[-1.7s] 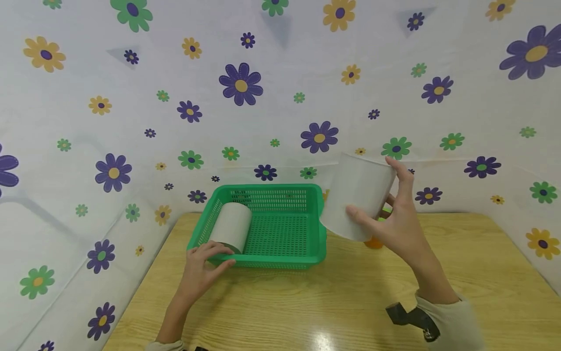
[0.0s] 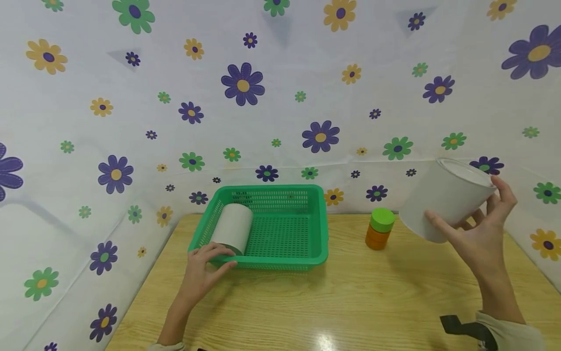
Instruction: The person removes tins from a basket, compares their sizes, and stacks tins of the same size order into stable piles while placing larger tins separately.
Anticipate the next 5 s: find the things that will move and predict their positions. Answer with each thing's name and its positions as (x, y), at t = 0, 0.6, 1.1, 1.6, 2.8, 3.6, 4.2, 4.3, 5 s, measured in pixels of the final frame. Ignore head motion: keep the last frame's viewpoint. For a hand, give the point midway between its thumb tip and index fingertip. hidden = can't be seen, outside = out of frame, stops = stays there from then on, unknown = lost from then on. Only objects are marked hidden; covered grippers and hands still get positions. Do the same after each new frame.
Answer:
large white tin: (445, 200) (441, 217) (435, 227) (433, 228) stops
right hand: (455, 197) (446, 209) (438, 217) (435, 219) (437, 221) (428, 216) (392, 222) (388, 222) (352, 221)

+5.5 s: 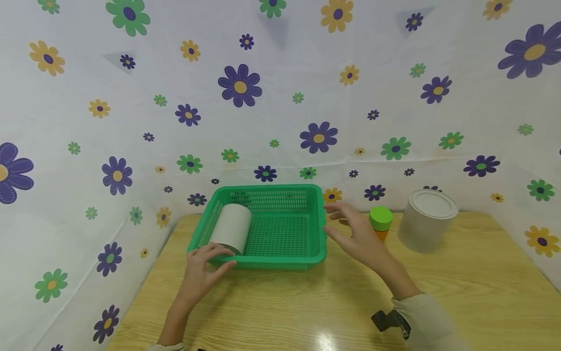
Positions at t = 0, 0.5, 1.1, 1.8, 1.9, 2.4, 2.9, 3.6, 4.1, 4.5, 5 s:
large white tin: (231, 229) (231, 229) (231, 229) (231, 229) (231, 229) (231, 229) (229, 230) (229, 230) (234, 226) (238, 221) (244, 215)
right hand: (324, 216) (294, 212) (263, 208) (245, 205) (243, 206) (241, 210) (236, 213) (235, 215) (241, 208) (245, 202) (251, 196)

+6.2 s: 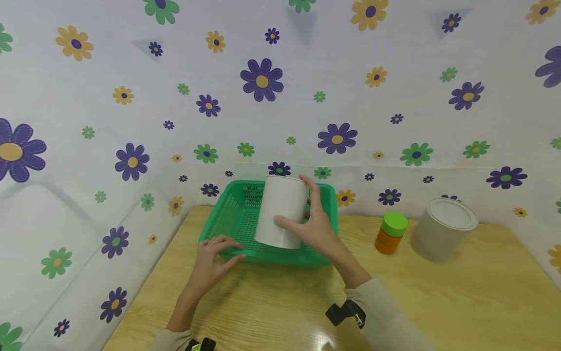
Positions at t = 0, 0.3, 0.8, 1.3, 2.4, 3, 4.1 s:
large white tin: (282, 212) (297, 215) (331, 226) (369, 240) (441, 267) (450, 279) (465, 283)
right hand: (291, 195) (307, 199) (342, 211) (381, 230) (449, 263) (456, 273) (469, 278)

